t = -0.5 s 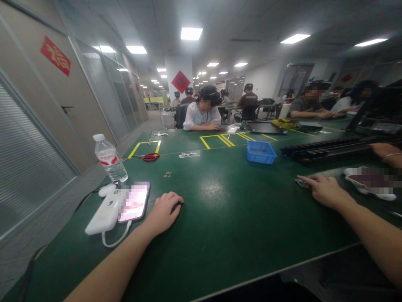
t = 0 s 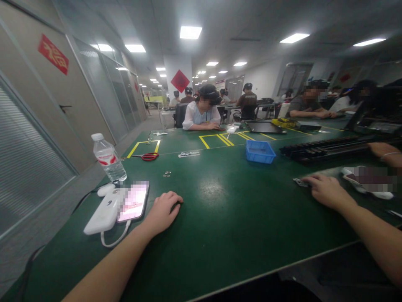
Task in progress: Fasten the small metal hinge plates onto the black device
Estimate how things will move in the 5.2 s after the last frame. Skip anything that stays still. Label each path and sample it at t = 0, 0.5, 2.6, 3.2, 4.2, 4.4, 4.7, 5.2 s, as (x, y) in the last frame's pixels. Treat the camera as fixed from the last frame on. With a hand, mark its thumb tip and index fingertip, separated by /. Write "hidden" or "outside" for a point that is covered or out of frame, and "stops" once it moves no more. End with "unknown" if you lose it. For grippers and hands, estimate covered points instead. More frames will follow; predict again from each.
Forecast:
black device with white frame: (323, 186) hidden (331, 188) (330, 189) (301, 187) (295, 187) (286, 186) (208, 214)
left hand: (178, 205)/(183, 204) (179, 205)/(183, 204) (178, 205)/(182, 204) (178, 206)/(183, 204) (178, 205)/(183, 204) (178, 205)/(183, 204) (178, 205)/(183, 204) (195, 221)/(203, 205)

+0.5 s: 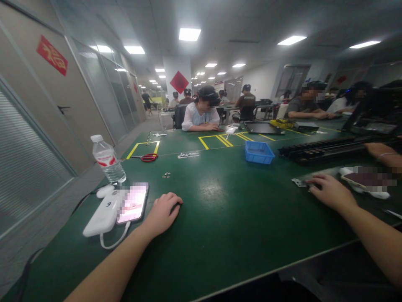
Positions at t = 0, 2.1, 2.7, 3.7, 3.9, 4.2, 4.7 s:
black device with white frame: hidden (329, 188) (328, 189) (300, 188) (294, 187) (285, 187) (208, 215)
left hand: (178, 206)/(183, 205) (177, 206)/(182, 205) (178, 206)/(183, 205) (178, 206)/(182, 205) (178, 206)/(182, 205) (178, 206)/(182, 205) (195, 222)/(203, 206)

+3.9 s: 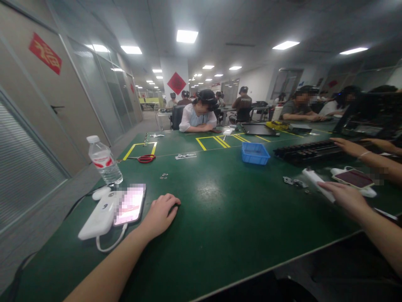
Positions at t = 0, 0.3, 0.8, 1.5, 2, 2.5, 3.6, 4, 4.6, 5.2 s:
black device with white frame: (288, 187) (279, 187) (206, 216) (209, 228) (208, 227) (209, 230) stops
small metal hinge plate: (288, 180) (288, 180) (288, 180) (287, 180) (248, 183) (189, 187) (171, 195) (165, 196) (160, 196) (154, 196)
small metal hinge plate: (298, 183) (298, 183) (298, 183) hidden hidden hidden (178, 192) (175, 193) (169, 192) (163, 191)
bunch of small metal nuts: (307, 190) (307, 190) (307, 190) (307, 190) (307, 190) (307, 190) (307, 190) (307, 190) (307, 190) (187, 193)
left hand: (176, 207)/(180, 206) (175, 207)/(180, 206) (193, 223)/(201, 207) (196, 231)/(205, 215) (195, 231)/(205, 215) (195, 235)/(205, 217) (175, 198)/(177, 191) (170, 197)/(175, 189) (170, 198)/(170, 190) (189, 209)/(192, 197)

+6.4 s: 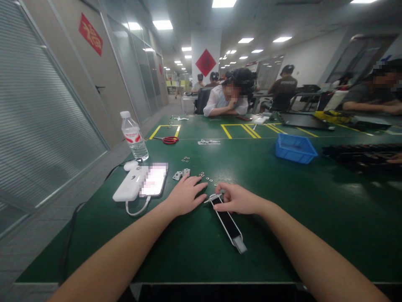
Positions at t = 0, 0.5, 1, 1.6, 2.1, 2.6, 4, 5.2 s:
left hand: (205, 195)/(207, 185) (196, 187)/(197, 180) (197, 187)/(200, 182) (201, 191)/(211, 179) (198, 190)/(204, 181) (201, 197)/(208, 188) (204, 198)/(206, 191) (206, 200)/(205, 193)
right hand: (215, 209)/(216, 199) (211, 200)/(214, 197) (220, 186)/(212, 178) (221, 188)/(216, 188) (223, 188)/(219, 187) (217, 201)/(215, 196) stops

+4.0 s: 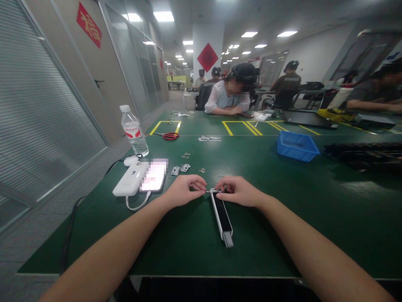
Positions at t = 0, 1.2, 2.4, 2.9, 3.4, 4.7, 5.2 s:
right hand: (217, 197)/(215, 192) (217, 197)/(215, 192) (217, 196)/(215, 192) (216, 196)/(215, 192) (217, 196)/(215, 192) (227, 183)/(224, 180) (224, 183)/(223, 182)

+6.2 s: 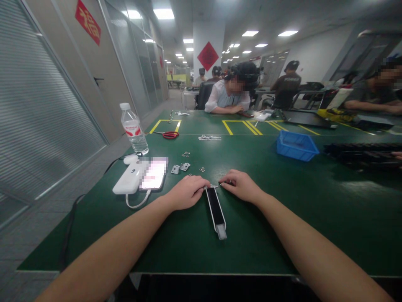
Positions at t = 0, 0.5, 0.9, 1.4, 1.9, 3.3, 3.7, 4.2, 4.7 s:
right hand: (223, 185)/(219, 184) (224, 181)/(223, 184) (222, 185)/(220, 188) (222, 185)/(218, 187) (221, 186)/(220, 186) (231, 197)/(230, 196) stops

